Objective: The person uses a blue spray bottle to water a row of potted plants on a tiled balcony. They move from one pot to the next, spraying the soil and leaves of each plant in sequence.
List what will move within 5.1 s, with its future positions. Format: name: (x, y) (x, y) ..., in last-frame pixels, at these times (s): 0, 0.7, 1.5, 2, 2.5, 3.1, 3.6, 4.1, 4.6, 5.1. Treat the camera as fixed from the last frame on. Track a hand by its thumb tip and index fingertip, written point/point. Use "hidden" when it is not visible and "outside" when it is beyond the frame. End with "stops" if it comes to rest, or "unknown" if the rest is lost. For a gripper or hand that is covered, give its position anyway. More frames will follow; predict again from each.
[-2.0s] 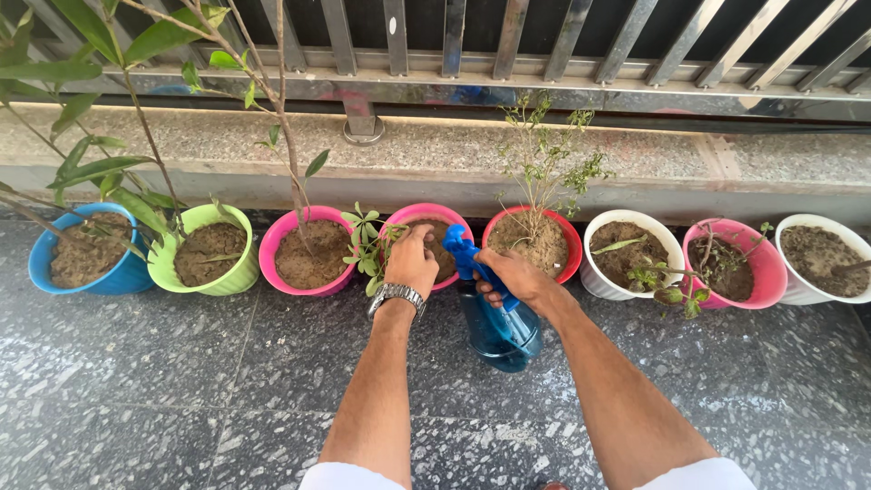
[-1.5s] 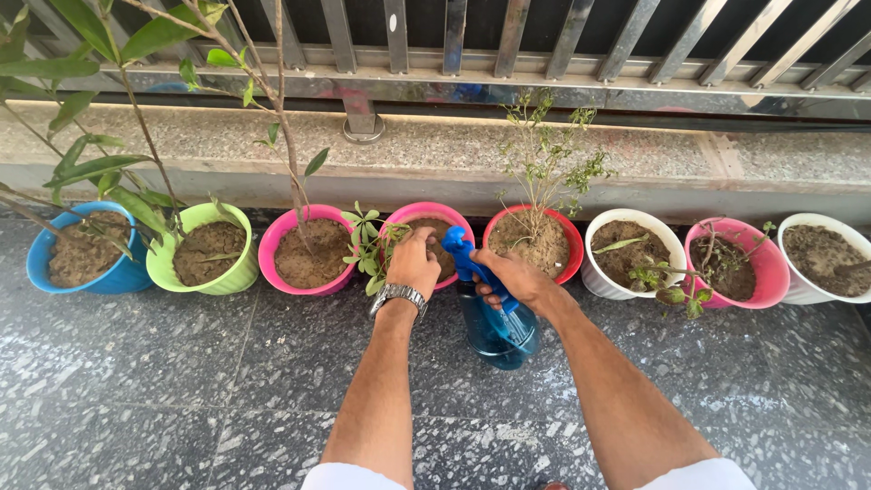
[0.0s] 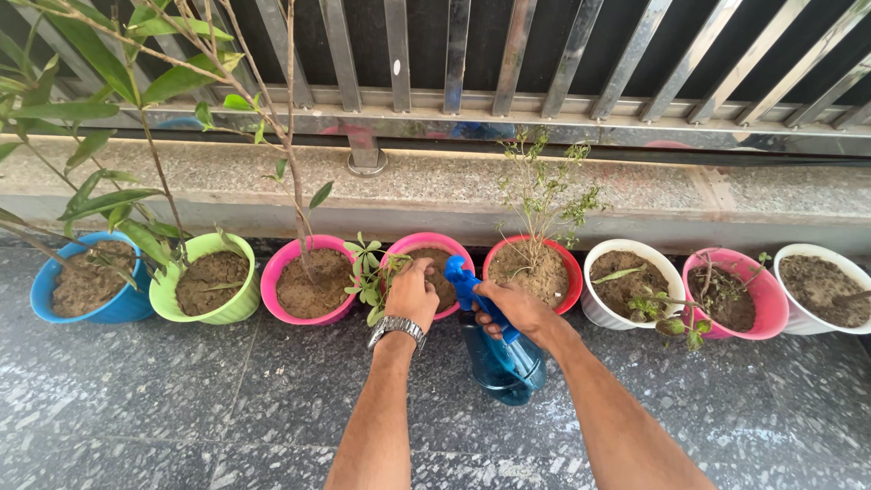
left hand: (424, 286)/(430, 262) (426, 286)/(432, 261) (425, 287)/(433, 265) (436, 287)/(442, 263) (431, 287)/(436, 261) (431, 287)/(436, 260) (433, 288)/(438, 258) (433, 289)/(449, 257) (434, 285)/(445, 255) (457, 278)/(454, 258)

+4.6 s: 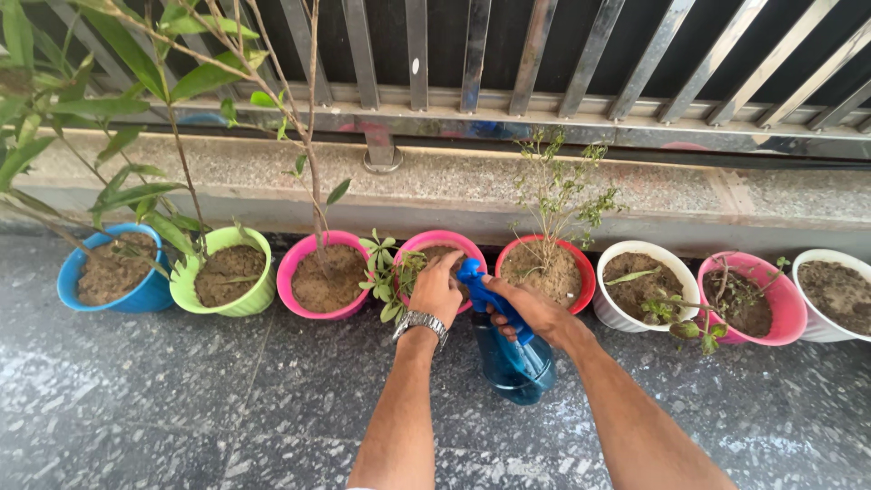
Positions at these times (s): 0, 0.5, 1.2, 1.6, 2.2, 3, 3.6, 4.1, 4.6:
left hand: (449, 278)/(461, 249) (472, 272)/(469, 253) (464, 256)/(477, 239) (470, 265)/(478, 244) (461, 273)/(485, 245) (460, 260)/(470, 244) (459, 249)/(460, 237) (465, 244)/(463, 236) (469, 244)/(468, 242)

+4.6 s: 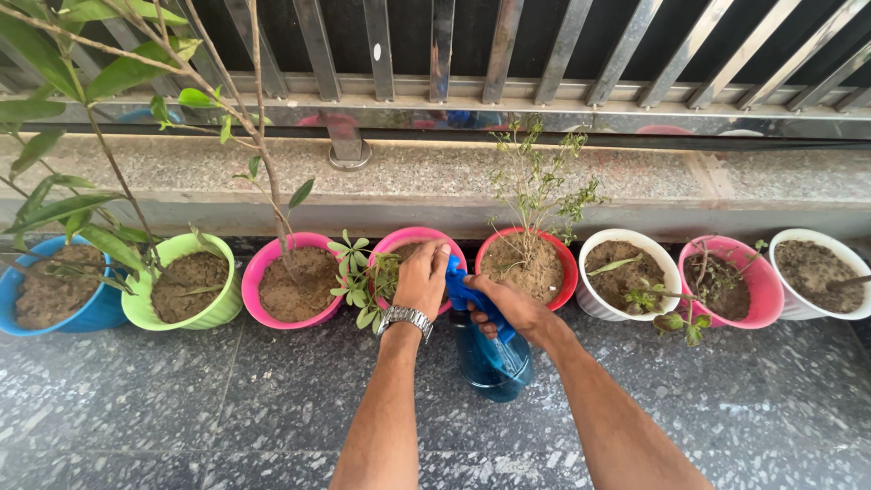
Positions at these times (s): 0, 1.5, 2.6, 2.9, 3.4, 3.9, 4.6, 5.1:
left hand: (444, 247)/(444, 243) (439, 233)/(444, 210) (426, 255)/(430, 229) (426, 262)/(433, 245) (429, 276)/(438, 246) stops

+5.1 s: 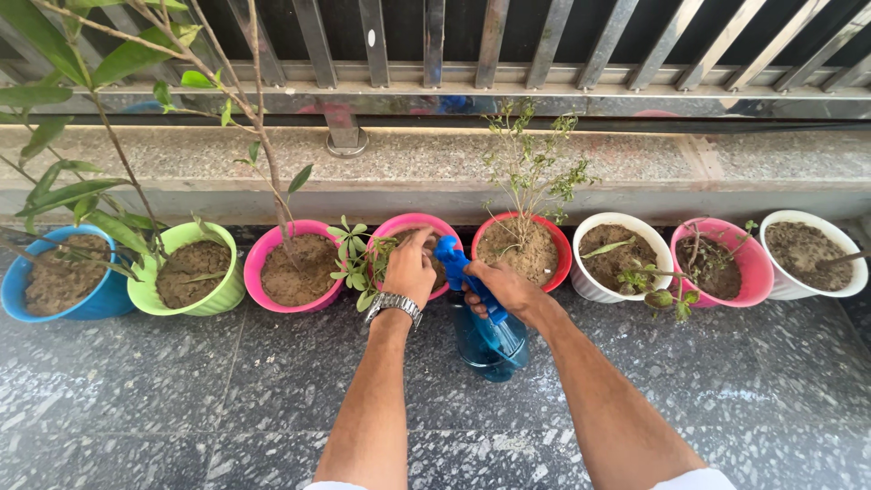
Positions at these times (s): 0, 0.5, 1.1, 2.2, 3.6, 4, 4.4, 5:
left hand: (420, 257)/(431, 227) (420, 259)/(429, 230) (418, 260)/(428, 232) (456, 253)/(451, 233) (446, 219)/(468, 187) (464, 239)/(471, 222) (465, 248)/(470, 233) (461, 250)/(467, 223)
right hand: (463, 267)/(467, 289) (464, 265)/(469, 290) (461, 263)/(465, 289) (465, 264)/(461, 290) (482, 258)/(472, 292) (482, 259)/(473, 293) (478, 262)/(474, 297) (473, 265)/(475, 301)

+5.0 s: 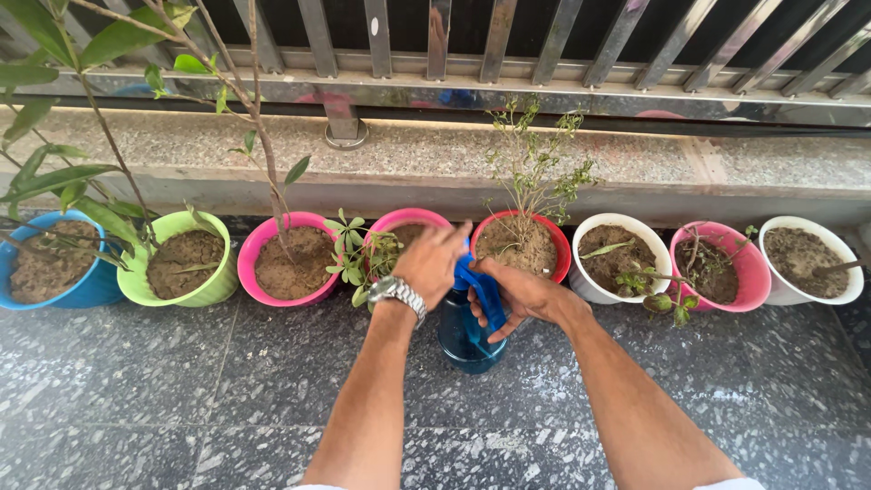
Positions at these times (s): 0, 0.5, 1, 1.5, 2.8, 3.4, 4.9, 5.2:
blue spray bottle: (472, 313) (469, 313) (467, 315) (447, 329) (307, 323) (297, 333) (313, 333) (308, 336)
left hand: (461, 249)/(467, 221) (454, 205)/(446, 193) (404, 212)/(404, 205) (353, 250)/(363, 256) (280, 302)/(282, 279) (280, 299)/(284, 285) (291, 299)/(299, 283) (295, 302)/(297, 283)
right hand: (473, 264)/(473, 301) (470, 266)/(471, 300) (468, 272)/(463, 294) (441, 288)/(453, 320) (297, 284)/(298, 309) (290, 289)/(293, 321) (312, 295)/(313, 326) (302, 293)/(307, 321)

